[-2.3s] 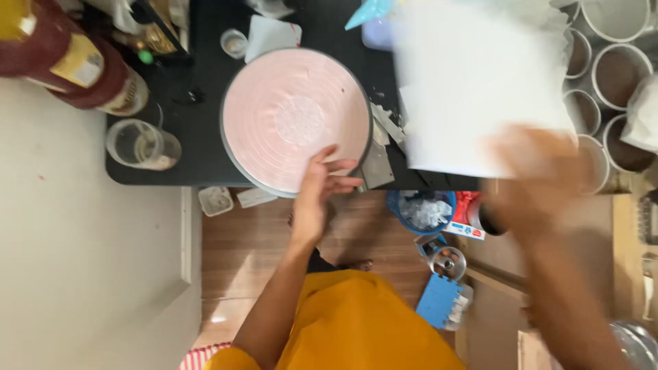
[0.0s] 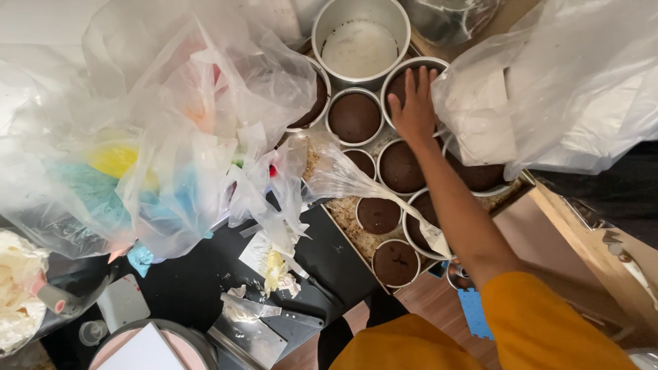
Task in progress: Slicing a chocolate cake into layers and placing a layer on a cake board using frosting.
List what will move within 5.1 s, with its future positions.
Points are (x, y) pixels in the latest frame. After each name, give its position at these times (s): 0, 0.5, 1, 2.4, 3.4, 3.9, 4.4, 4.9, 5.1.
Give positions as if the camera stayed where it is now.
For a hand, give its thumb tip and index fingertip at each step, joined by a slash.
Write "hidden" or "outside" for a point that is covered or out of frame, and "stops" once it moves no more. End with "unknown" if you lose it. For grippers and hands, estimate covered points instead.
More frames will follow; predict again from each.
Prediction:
round aluminium cake pan: (417, 95) (419, 95) (417, 95) (478, 338) outside (321, 323) (330, 330) (469, 27) (452, 50)
round chocolate cake: (415, 95) (417, 98) (414, 95) (524, 318) (353, 307) (337, 291) (327, 281) (303, 302) (292, 314)
right hand: (390, 97)/(410, 68) (428, 132)/(420, 133) (420, 118)/(424, 120) (426, 301)/(395, 269) (389, 336)/(392, 272) (308, 352)/(287, 341) (352, 262)/(388, 217) (485, 29)/(462, 40) (481, 28)/(460, 39)

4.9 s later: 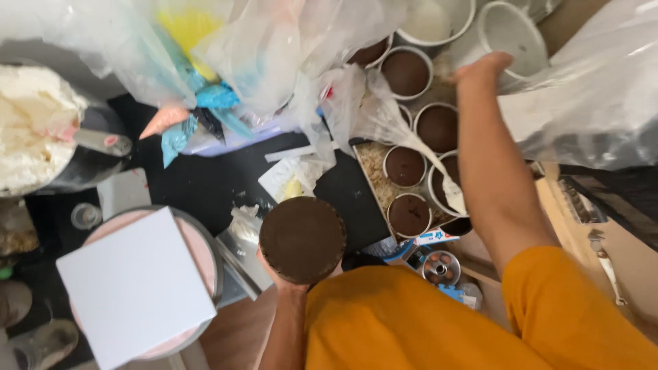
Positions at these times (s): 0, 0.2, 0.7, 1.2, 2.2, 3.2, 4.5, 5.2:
round aluminium cake pan: (501, 46) (483, 62) (461, 93) stops
round chocolate cake: (302, 239) (289, 248) (298, 239) (338, 227) (333, 214) (341, 219) (343, 216) (338, 214)
long serrated knife with black handle: hidden hidden hidden hidden hidden (361, 230) (353, 205) (326, 191)
left hand: (263, 241)/(286, 220) (246, 254)/(269, 228) (250, 241)/(275, 216) (310, 204)/(335, 202) (324, 217)/(299, 208) (344, 227)/(319, 199) (336, 245)/(325, 250) (329, 240)/(323, 244)
right hand: (509, 56)/(486, 64) (506, 56)/(485, 63) (346, 194)/(336, 171) (346, 228)/(344, 206) (357, 158)/(346, 141) (393, 290)/(387, 277) (373, 242)/(376, 226) (339, 232)/(342, 206)

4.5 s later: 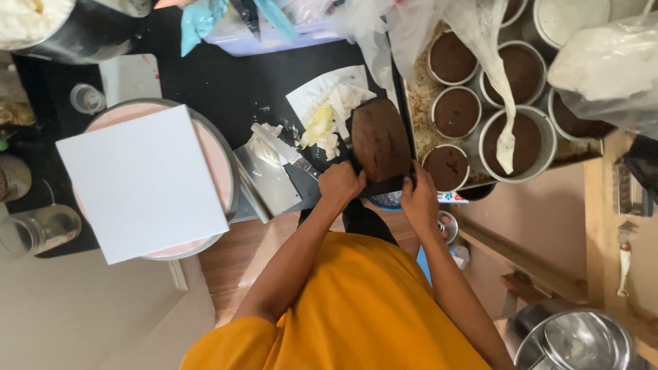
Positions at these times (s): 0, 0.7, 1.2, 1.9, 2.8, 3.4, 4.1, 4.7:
round chocolate cake: (381, 141) (384, 136) (381, 141) (389, 157) (387, 153) stops
long serrated knife with black handle: (405, 128) (396, 98) stops
narrow palette knife with black handle: (343, 128) (344, 137) (272, 110) (252, 86) stops
frosting-stained paper tissue: (329, 106) (329, 106) (329, 106) (333, 97) (361, 92) (338, 93) (471, 251) hidden
left hand: (364, 172)/(349, 175) (356, 165)/(347, 168) (300, 135)/(294, 144) (334, 154)/(327, 135) (340, 121)/(354, 92) (333, 110)/(326, 90) (426, 263)/(416, 213) (484, 231)/(484, 206)
right hand: (408, 177)/(416, 160) (380, 157)/(395, 127) (368, 167)/(387, 123) (375, 184)/(404, 148) (377, 175)/(390, 140) (402, 173)/(415, 145) (432, 256)/(440, 244) (438, 247)/(428, 250)

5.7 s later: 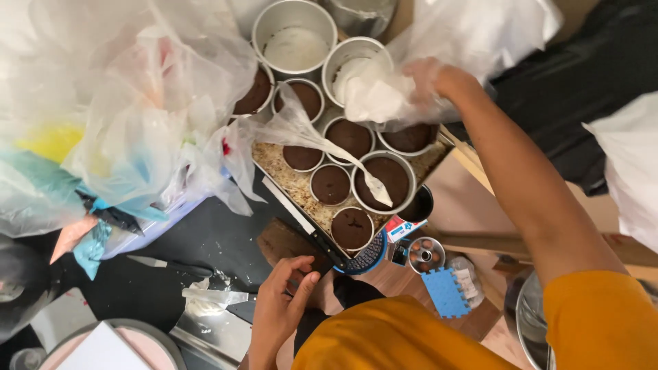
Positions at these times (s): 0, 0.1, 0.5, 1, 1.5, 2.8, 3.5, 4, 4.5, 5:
long serrated knife with black handle: (302, 220) (302, 220) (302, 220) (302, 220) (302, 220) (302, 220) (302, 220) (302, 214) (310, 220) (333, 231)
clean white paper tissue: hidden hidden hidden (537, 102) (201, 258) (233, 227) (217, 237) stops
clear plastic bag of tissues: (442, 62) (446, 63) (445, 70) (403, 92) stops
left hand: (316, 274)/(310, 260) (316, 272)/(310, 258) (308, 256)/(301, 242) (332, 259)/(331, 236) (195, 291)/(212, 264) (212, 237)/(204, 232) (246, 250)/(222, 235) (305, 268)/(258, 247) (304, 278)/(256, 252) (297, 264)/(267, 244)
right hand: (408, 100)/(393, 68) (418, 104)/(401, 77) (478, 71)/(484, 64) (548, 122)/(549, 104) (207, 245)/(198, 225) (280, 282)/(272, 243) (275, 278)/(271, 231) (333, 262)/(324, 245) (341, 252)/(329, 226) (370, 288)/(367, 270)

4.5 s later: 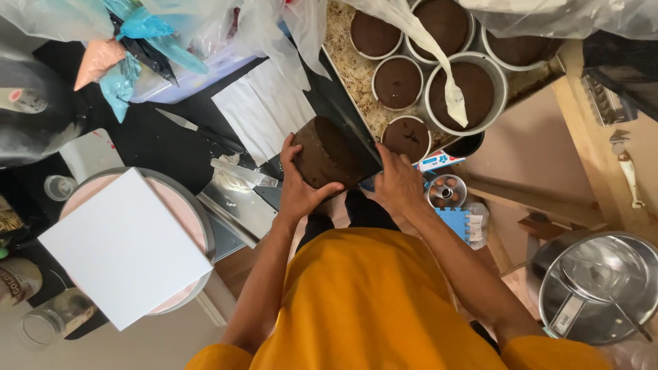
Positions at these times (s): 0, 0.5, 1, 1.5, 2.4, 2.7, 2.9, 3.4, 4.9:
long serrated knife with black handle: (355, 132) (377, 150) (355, 161) (348, 165) (354, 185) (349, 182) (344, 176) (332, 162) (342, 171)
left hand: (342, 187)/(297, 144) (339, 170)/(312, 139) (340, 170)/(309, 140) (340, 169)/(311, 139) (337, 170)/(310, 139) (333, 169)/(309, 140) (333, 170)/(310, 141) (332, 171)/(309, 143) (343, 154)/(317, 129)
right hand: (381, 174)/(379, 143) (405, 219)/(405, 200) (388, 222)/(386, 205) (384, 223)/(381, 205) (387, 239)/(384, 221) (385, 234)/(381, 217) (380, 229)/(377, 214) (366, 213)/(364, 199) (371, 215)/(367, 201)

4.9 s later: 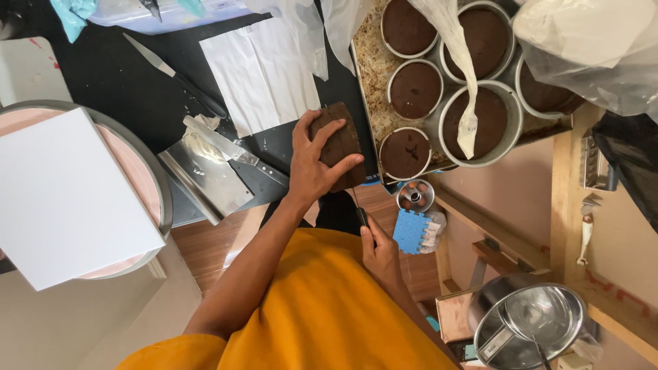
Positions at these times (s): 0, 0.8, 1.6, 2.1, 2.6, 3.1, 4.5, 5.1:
round chocolate cake: (337, 146) (339, 146) (342, 143) (343, 142) (344, 141) (350, 141) (303, 143) (246, 180)
chocolate cake layer: hidden hidden hidden hidden hidden hidden (365, 112) (274, 59)
long serrated knife with black handle: (347, 171) (341, 153) (345, 157) (345, 148) (349, 173) (424, 239) (355, 64) (355, 64)
left hand: (360, 159)/(341, 123) (359, 160)/(342, 124) (359, 152)/(342, 115) (361, 150)/(344, 114) (356, 133)/(338, 100) (362, 128)/(346, 96) (301, 145)/(267, 115) (239, 186)/(196, 160)
right hand: (364, 227)/(364, 210) (359, 211)/(359, 196) (360, 212)/(359, 198) (357, 199)/(358, 186) (362, 213)/(363, 200) (430, 276)/(431, 260) (370, 114)/(392, 94) (283, 55)/(295, 28)

